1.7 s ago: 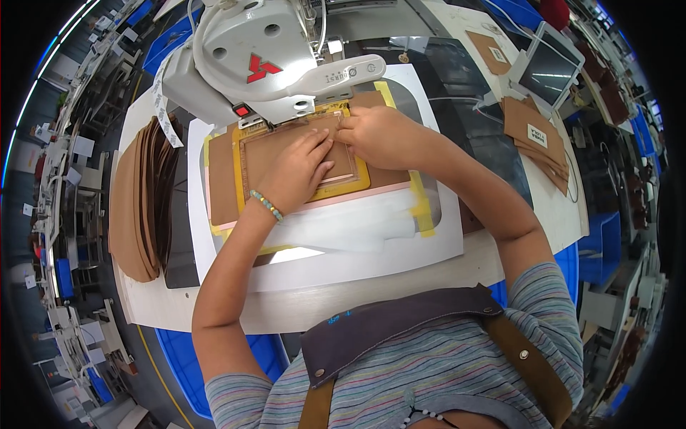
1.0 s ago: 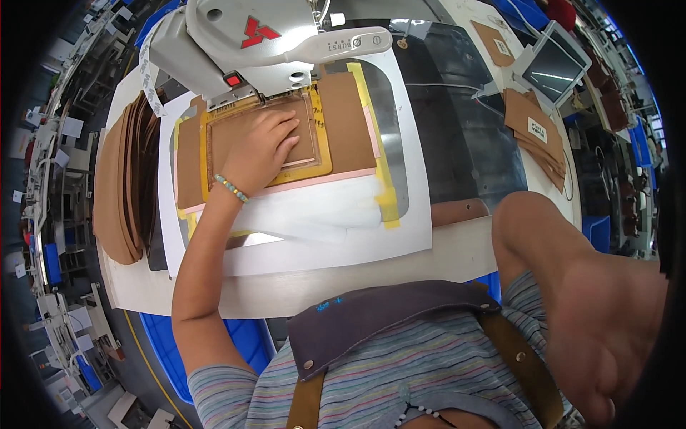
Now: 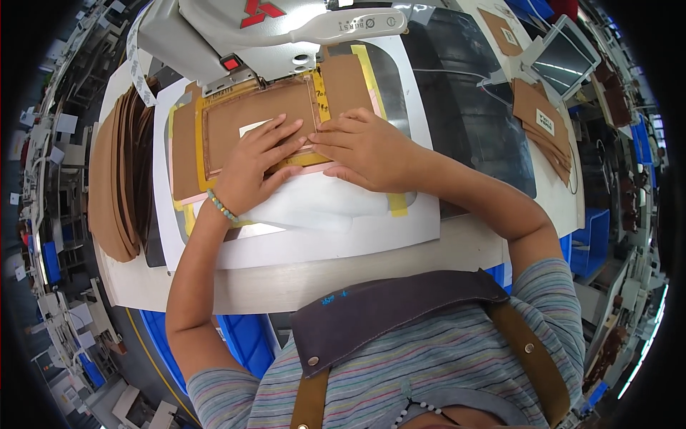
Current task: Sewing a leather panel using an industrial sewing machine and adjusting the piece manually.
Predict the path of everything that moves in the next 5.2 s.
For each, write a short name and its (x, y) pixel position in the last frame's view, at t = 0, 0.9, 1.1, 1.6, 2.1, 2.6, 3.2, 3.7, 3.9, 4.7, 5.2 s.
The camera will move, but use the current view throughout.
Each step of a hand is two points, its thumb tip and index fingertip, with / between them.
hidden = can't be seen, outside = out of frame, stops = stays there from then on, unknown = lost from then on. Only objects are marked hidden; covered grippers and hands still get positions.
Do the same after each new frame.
brown leather panel with labelled pocket: (268, 123) (267, 107) (264, 99) (262, 86) (268, 88) (276, 87) (343, 69) (349, 62) (258, 85) (164, 309) (217, 325)
thin white reinforcement strip: hidden hidden hidden hidden hidden hidden (359, 149) (351, 141) (340, 143) (334, 118) (354, 103)
left hand: (291, 171)/(303, 140) (291, 152)/(302, 118) (292, 136)/(300, 105) (282, 103)/(290, 87) (190, 108)/(186, 92) (187, 115)/(174, 97) (251, 81)/(245, 79) (242, 68)/(244, 74) (168, 84)/(165, 88) (179, 361)/(168, 352) (224, 351)/(214, 353)
right hand: (330, 175)/(314, 149) (325, 160)/(313, 132) (340, 133)/(332, 112) (351, 118)/(346, 107) (349, 160)/(329, 121) (337, 205)/(331, 145) (362, 144)/(366, 109) (339, 148)/(344, 136) (332, 142)/(338, 136) (359, 116)/(354, 110) (382, 100)/(379, 97)

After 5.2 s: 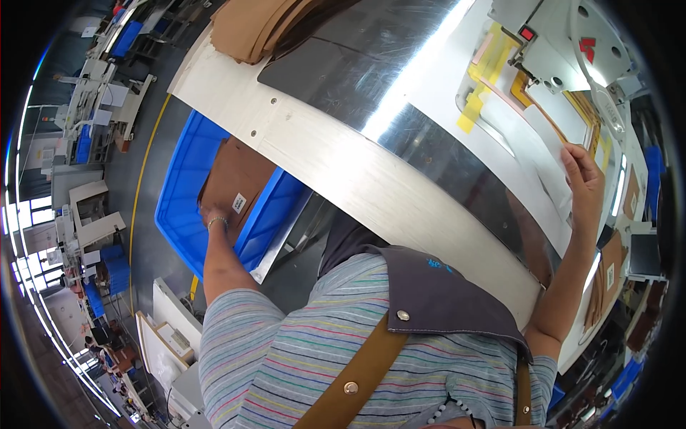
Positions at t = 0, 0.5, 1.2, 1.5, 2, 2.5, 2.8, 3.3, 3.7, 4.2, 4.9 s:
brown leather panel with labelled pocket: (234, 184) (217, 192) hidden hidden hidden hidden hidden hidden hidden hidden hidden
thin white reinforcement strip: (547, 134) (582, 111) (545, 100) (544, 99) (562, 112) (549, 102) (575, 119) (577, 121) (576, 119) (571, 111) (571, 111)
left hand: (216, 212)/(205, 206) (184, 151)/(179, 151) (483, 107)/(493, 83) (494, 124)/(500, 89) (493, 124)/(501, 85) stops
right hand: (563, 152)/(559, 148) (590, 121)/(590, 120) (541, 112)/(539, 111) (538, 110)/(536, 108) (556, 124)/(554, 120) (537, 108)/(534, 105) (568, 118)/(567, 115) (571, 152)/(572, 151) (582, 147)/(579, 151) (570, 146)/(568, 151) (588, 138)/(583, 124)

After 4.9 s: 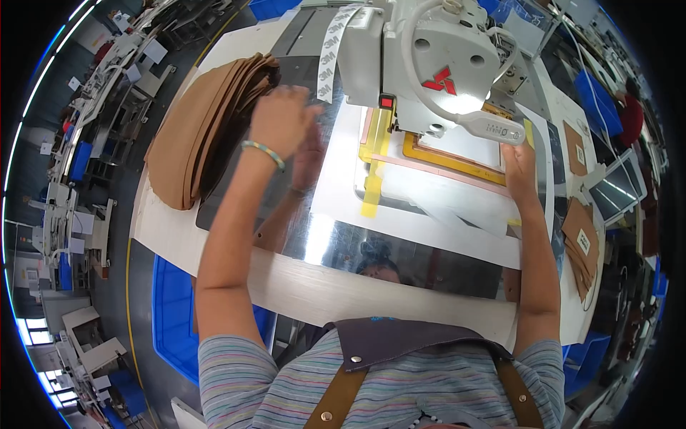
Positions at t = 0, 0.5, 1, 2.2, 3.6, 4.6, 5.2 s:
large brown leather panel: (184, 131) (175, 132) (210, 123) (427, 149) (460, 144) (490, 160) (490, 160)
small brown pocket piece with white label: (582, 238) (582, 238) (582, 238) (582, 238) (582, 238) (581, 227) (471, 140)
left hand: (312, 110)/(298, 96) (200, 100)/(201, 99) (252, 104)/(251, 102) (316, 155)/(328, 145) (361, 175)/(367, 144) (351, 167)/(361, 139) (376, 134)/(376, 120)
right hand: (499, 143)/(490, 131) (494, 142)/(488, 133) (474, 159)/(464, 149) (481, 199)/(482, 197) (512, 212)/(518, 189) (585, 226)/(589, 217) (475, 132)/(470, 127)

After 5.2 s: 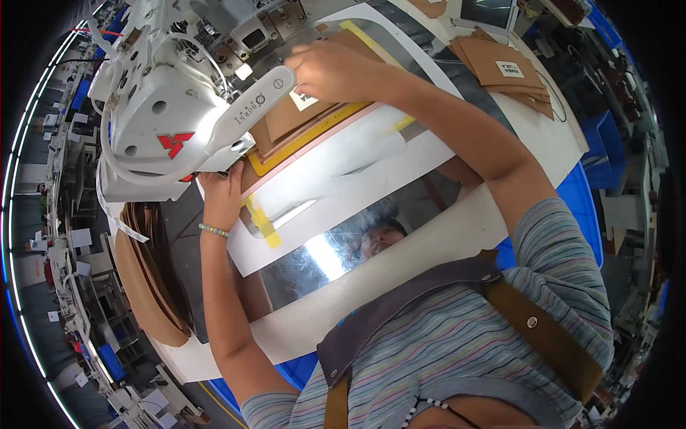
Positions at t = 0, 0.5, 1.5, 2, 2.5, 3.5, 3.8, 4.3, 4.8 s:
large brown leather panel: (311, 107) (311, 107) (311, 107) (311, 107) (311, 107) (330, 141) (328, 141) (327, 143) (321, 147)
small brown pocket piece with white label: (304, 97) (298, 108) (315, 102) (298, 103) (297, 106) (323, 145) (327, 146) (327, 148) (323, 150)
left hand: (240, 166)/(234, 154) (256, 155)/(258, 131) (241, 131)/(243, 113) (227, 148)/(227, 135) (231, 152)/(226, 138) (243, 186)/(246, 176) (282, 189)/(285, 167) (289, 186)/(289, 157) (301, 177)/(300, 152)
right hand: (303, 86)/(297, 86) (288, 117)/(275, 123) (291, 133)/(271, 147) (281, 135)/(267, 146) (272, 128)/(259, 131) (294, 150)/(285, 154) (362, 112)/(349, 104) (367, 110)/(351, 99) (363, 105)/(347, 101)

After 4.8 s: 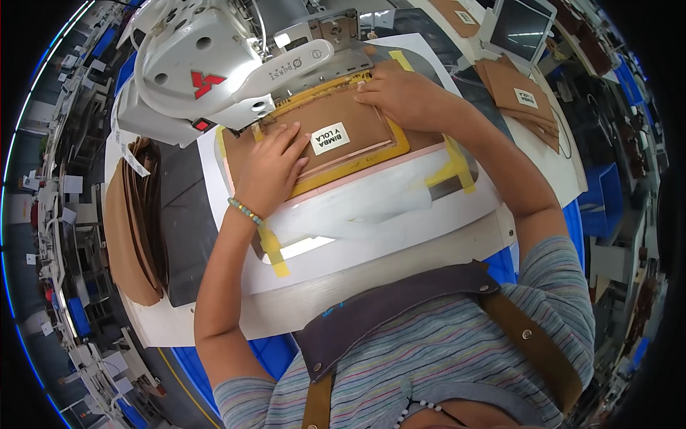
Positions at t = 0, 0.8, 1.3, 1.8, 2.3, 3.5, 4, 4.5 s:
large brown leather panel: (328, 133) (332, 133) (341, 131) (345, 125) (347, 124) (343, 128) (345, 136) (342, 140)
small brown pocket piece with white label: (329, 136) (323, 136) (323, 138) (320, 133) (318, 135) (317, 135) stops
left hand: (302, 159)/(306, 135) (334, 146)/(338, 125) (349, 135)/(348, 114) (344, 131)/(347, 112) (348, 173)/(355, 144) (351, 169)/(358, 141) (353, 163)/(355, 136) (337, 154)/(335, 133)
right hand: (376, 103)/(361, 97) (374, 112)/(359, 105) (376, 111)/(356, 105) (407, 120)/(388, 117) (396, 154)/(374, 152) (393, 158)/(371, 150) (389, 169)/(369, 152) (397, 177)/(385, 166)

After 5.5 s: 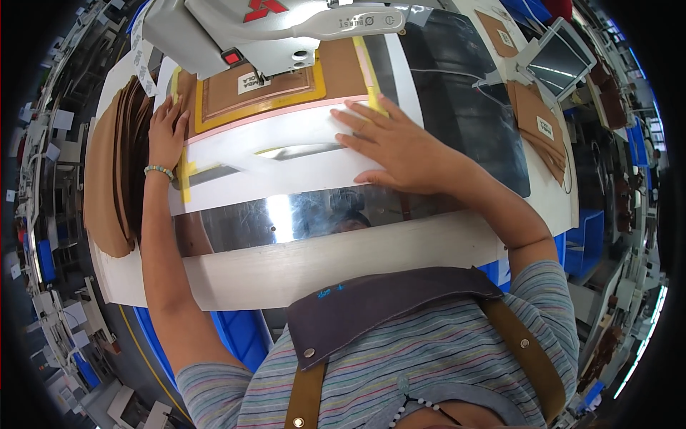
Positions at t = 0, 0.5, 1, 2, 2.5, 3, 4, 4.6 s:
large brown leather panel: (266, 86) (322, 64) (346, 59) (146, 281) (205, 324) (203, 330) hidden hidden
small brown pocket piece with white label: (254, 83) (320, 62) (347, 58) (150, 297) (212, 330) (212, 330) hidden hidden
thin white reinforcement strip: hidden (314, 131) (357, 115) (320, 121) (329, 102) (373, 43) (316, 72) (348, 63)
left hand: (185, 111)/(180, 95) (228, 83)/(227, 74) (265, 79)/(255, 84) (169, 341)/(155, 331) (212, 351)/(208, 356) (162, 324)/(163, 327) (302, 127)/(285, 90) (299, 123)/(283, 88)
right hand: (355, 176)/(343, 136) (316, 149)/(309, 130) (393, 126)/(378, 118) (341, 117)/(343, 108) (355, 100)/(348, 94) (367, 40)/(367, 30) (329, 72)/(327, 70) (392, 63)/(384, 59)

